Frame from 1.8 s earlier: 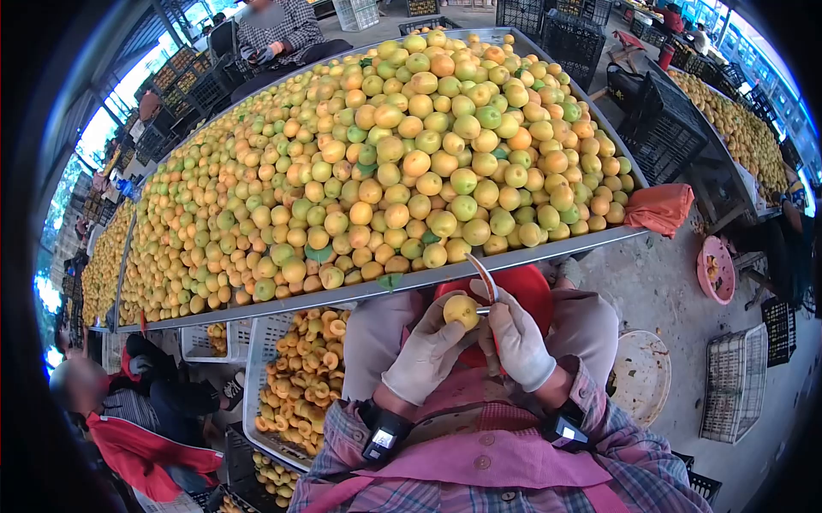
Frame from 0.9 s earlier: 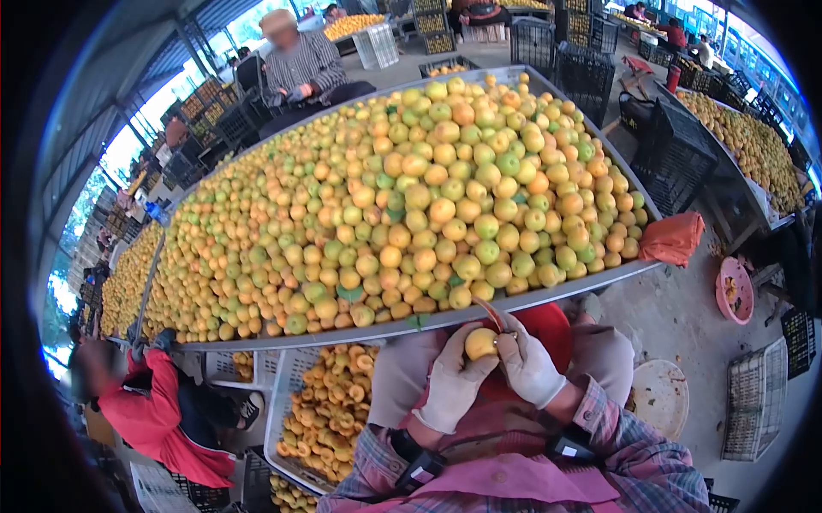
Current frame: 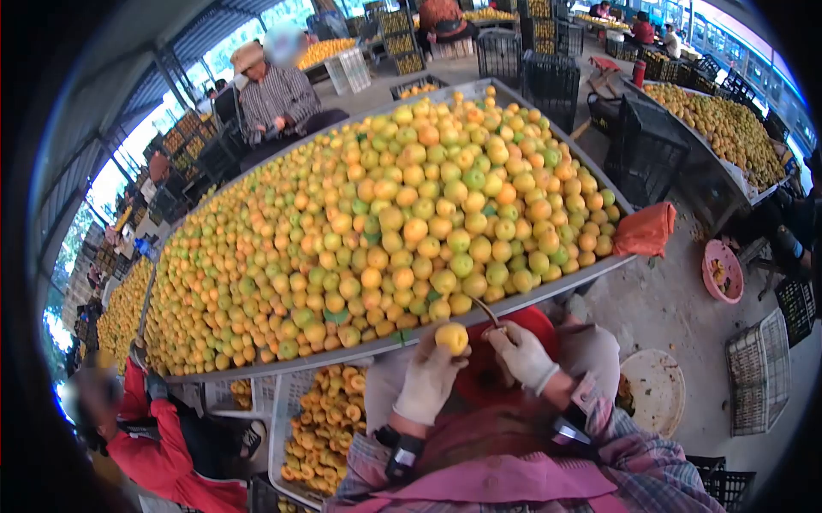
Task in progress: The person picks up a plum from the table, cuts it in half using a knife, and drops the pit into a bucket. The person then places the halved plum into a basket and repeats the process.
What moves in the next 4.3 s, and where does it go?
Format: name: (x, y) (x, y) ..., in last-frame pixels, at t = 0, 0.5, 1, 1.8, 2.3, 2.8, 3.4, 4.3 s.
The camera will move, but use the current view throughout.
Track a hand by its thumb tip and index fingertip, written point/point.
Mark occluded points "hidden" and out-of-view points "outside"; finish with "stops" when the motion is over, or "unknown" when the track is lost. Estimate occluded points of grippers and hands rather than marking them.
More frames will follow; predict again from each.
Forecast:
yellow plum: (451, 339) (457, 339) (460, 341) (428, 366) (422, 379) (420, 379) (409, 385) (396, 363)
red-handled curved pitting knife: (498, 330) (497, 329) (506, 337) (502, 388) (503, 328) (466, 356) (459, 379) (442, 362)
left hand: (446, 346)/(447, 323) (454, 350)/(453, 326) (457, 349)/(461, 330) (426, 371)/(434, 361) (415, 382)/(433, 379) (410, 378)/(433, 374) (413, 382)/(422, 383) (367, 360)/(409, 353)
right hand: (494, 330)/(491, 345) (481, 340)/(482, 337) (488, 351)/(492, 345) (501, 386)/(493, 397) (503, 320)/(493, 337) (464, 359)/(462, 368) (454, 382)/(454, 392) (437, 371)/(430, 344)

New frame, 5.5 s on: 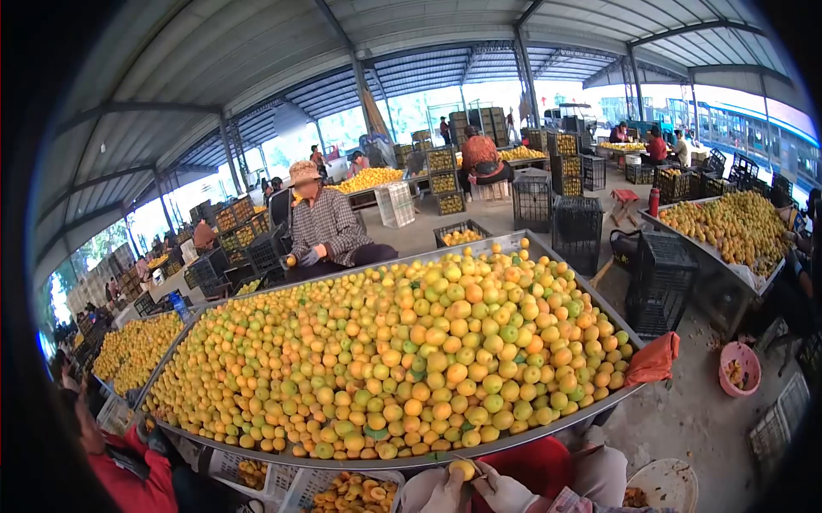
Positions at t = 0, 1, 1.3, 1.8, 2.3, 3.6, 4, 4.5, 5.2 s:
yellow plum: (461, 471) (471, 467) (486, 464) (485, 462) (482, 461) (471, 465) (464, 477) (464, 491) (476, 502)
red-handled curved pitting knife: (485, 477) (502, 478) (514, 474) (511, 472) (508, 471) (494, 472) (478, 481) (475, 491) (493, 506)
left hand: (461, 483)/(455, 466) (482, 474)/(477, 452) (506, 479)/(495, 454) (494, 470)/(489, 448) (489, 468)/(480, 447) (487, 471)/(469, 457) (478, 479)/(463, 473) (474, 492)/(468, 489) (491, 506)/(492, 498)
right hand: (475, 482)/(478, 465) (492, 489)/(493, 453) (496, 486)/(500, 451) (497, 480)/(499, 449) (494, 480)/(494, 452) (481, 482)/(485, 448) (469, 500)/(459, 462) outside/(453, 483) outside/(462, 493)

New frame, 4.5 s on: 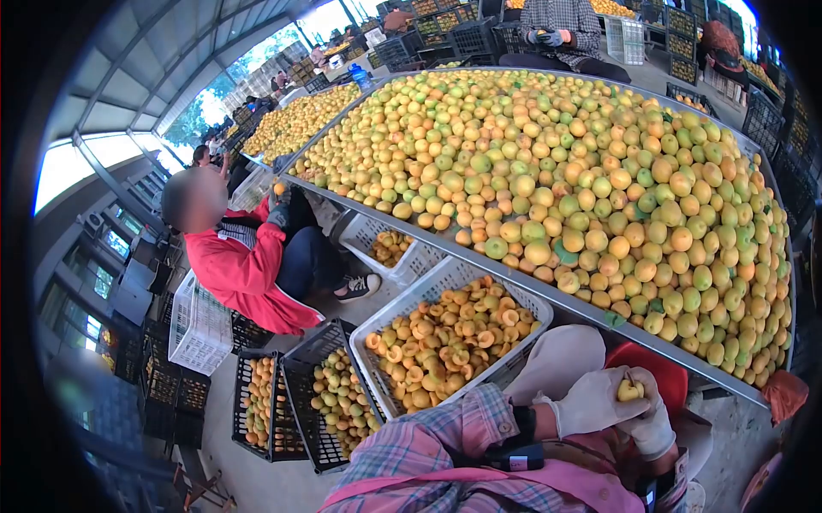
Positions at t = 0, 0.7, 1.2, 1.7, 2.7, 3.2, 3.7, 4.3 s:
yellow plum: (629, 391) (635, 418) (653, 383) (652, 391) (688, 386) (693, 342) (653, 349) (657, 352)
red-handled curved pitting knife: (638, 399) (644, 433) (659, 403) (653, 409) (678, 416) (684, 388) (656, 380) (662, 383)
left hand: (639, 402)/(634, 391) (641, 431)/(646, 420) (659, 401)/(653, 376) (657, 403)/(651, 385) (650, 400)/(647, 387) (672, 344)/(679, 337) (653, 353)/(658, 336) (662, 365)/(664, 349)
right hand: (613, 427)/(628, 375) (620, 446)/(635, 398) (639, 401)/(665, 362) (641, 414)/(658, 372) (676, 402)/(689, 368) (683, 361)/(694, 326) (641, 377)/(663, 338) (644, 376)/(674, 333)

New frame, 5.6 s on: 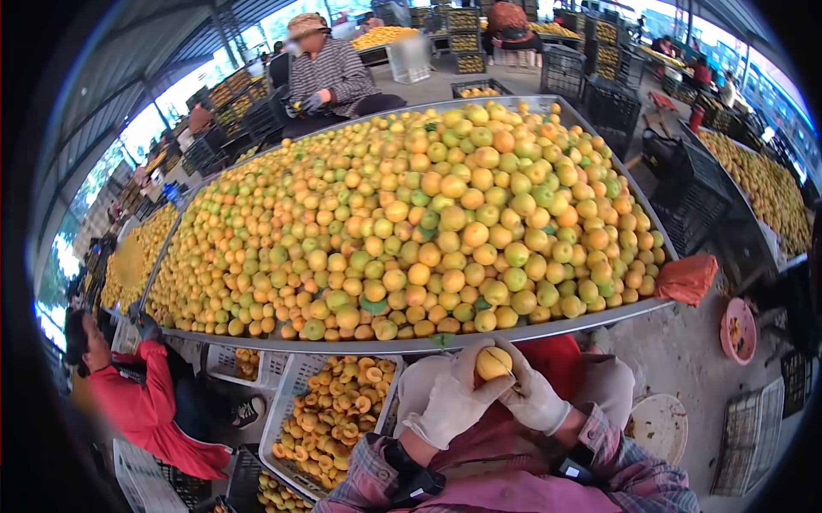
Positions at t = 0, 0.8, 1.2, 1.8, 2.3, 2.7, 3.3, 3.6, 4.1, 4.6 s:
yellow plum: (493, 363) (496, 369) (494, 389) (506, 376) (487, 378) (485, 357) (482, 391) (493, 395) (499, 403) (504, 404)
red-handled curved pitting knife: (516, 383) (518, 388) (515, 402) (523, 389) (538, 375) (604, 265) (607, 351) (606, 366) (542, 359) (592, 349)
left hand: (509, 383)/(489, 343) (514, 379)/(499, 362) (507, 396)/(502, 381) (511, 382)/(508, 373) (494, 381)/(496, 370) (493, 371)/(489, 349) (453, 377)/(502, 381) (461, 376)/(510, 382) (523, 383)/(511, 360) (527, 410)/(510, 374)
right hand: (489, 388)/(499, 337) (498, 389)/(505, 340) (490, 415)/(485, 373) (504, 400)/(501, 359) (534, 378)/(525, 363) (597, 245)/(587, 264) (579, 334)/(587, 348) (558, 354)/(561, 371) (521, 360)/(530, 358) (565, 337)/(567, 346)

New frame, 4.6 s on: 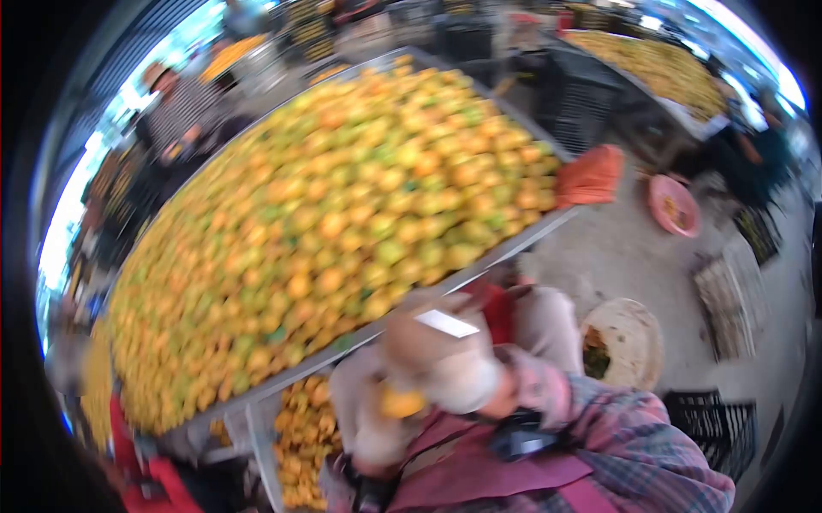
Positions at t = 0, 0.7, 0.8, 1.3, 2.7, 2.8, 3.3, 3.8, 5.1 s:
yellow plum: (402, 400) (398, 410) (399, 411) (394, 404) (376, 399) (362, 391) (346, 394) (350, 396) (345, 372)
red-handled curved pitting knife: (443, 326) (417, 344) (408, 353) (395, 325) (402, 350) (420, 321) (365, 371) (369, 369) (379, 363)
left hand: (431, 397)/(395, 366) (403, 411)/(391, 377) (405, 414)/(394, 377) (414, 408)/(382, 366) (390, 395)/(372, 379) (370, 387)/(358, 372) (376, 403)/(339, 371) (377, 397)/(339, 376) (346, 383)/(333, 355)
right hand: (399, 325)/(408, 334) (401, 323)/(407, 367) (388, 342)/(400, 377) (367, 324)/(391, 355) (355, 354)/(367, 371) (371, 322)/(376, 344) (344, 374)/(345, 393) (353, 379)/(350, 391) (361, 383)/(343, 359)

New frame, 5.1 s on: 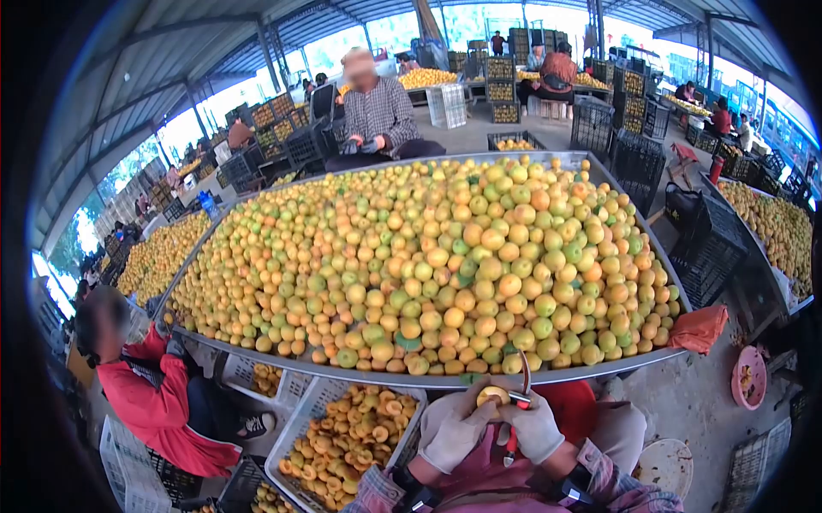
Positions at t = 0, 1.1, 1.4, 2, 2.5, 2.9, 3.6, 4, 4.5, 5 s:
yellow plum: (492, 398) (468, 398) (468, 394) (480, 396) (482, 401) (496, 413) (508, 418) (507, 430) (500, 450) (495, 459)
red-handled curved pitting knife: (523, 401) (553, 434) (577, 385) (566, 372) (553, 387) (548, 377) (559, 361) (525, 386) (526, 411) (542, 411)
left hand: (493, 405)/(487, 381) (484, 418)/(484, 407) (481, 415)/(485, 409) (509, 403)/(499, 385) (506, 407)/(492, 391) (522, 422)/(512, 400) (507, 402)/(518, 409) (501, 422)/(501, 404) (504, 432)/(504, 442) (505, 450)/(504, 455)
right hand: (501, 410)/(493, 388) (547, 428)/(543, 451) (565, 370)/(567, 400) (548, 359)/(544, 373) (498, 392)/(506, 390) (511, 386)/(525, 398) (540, 350)/(540, 378) (496, 392)/(497, 388) (496, 426)/(493, 421) (509, 435)/(508, 427)

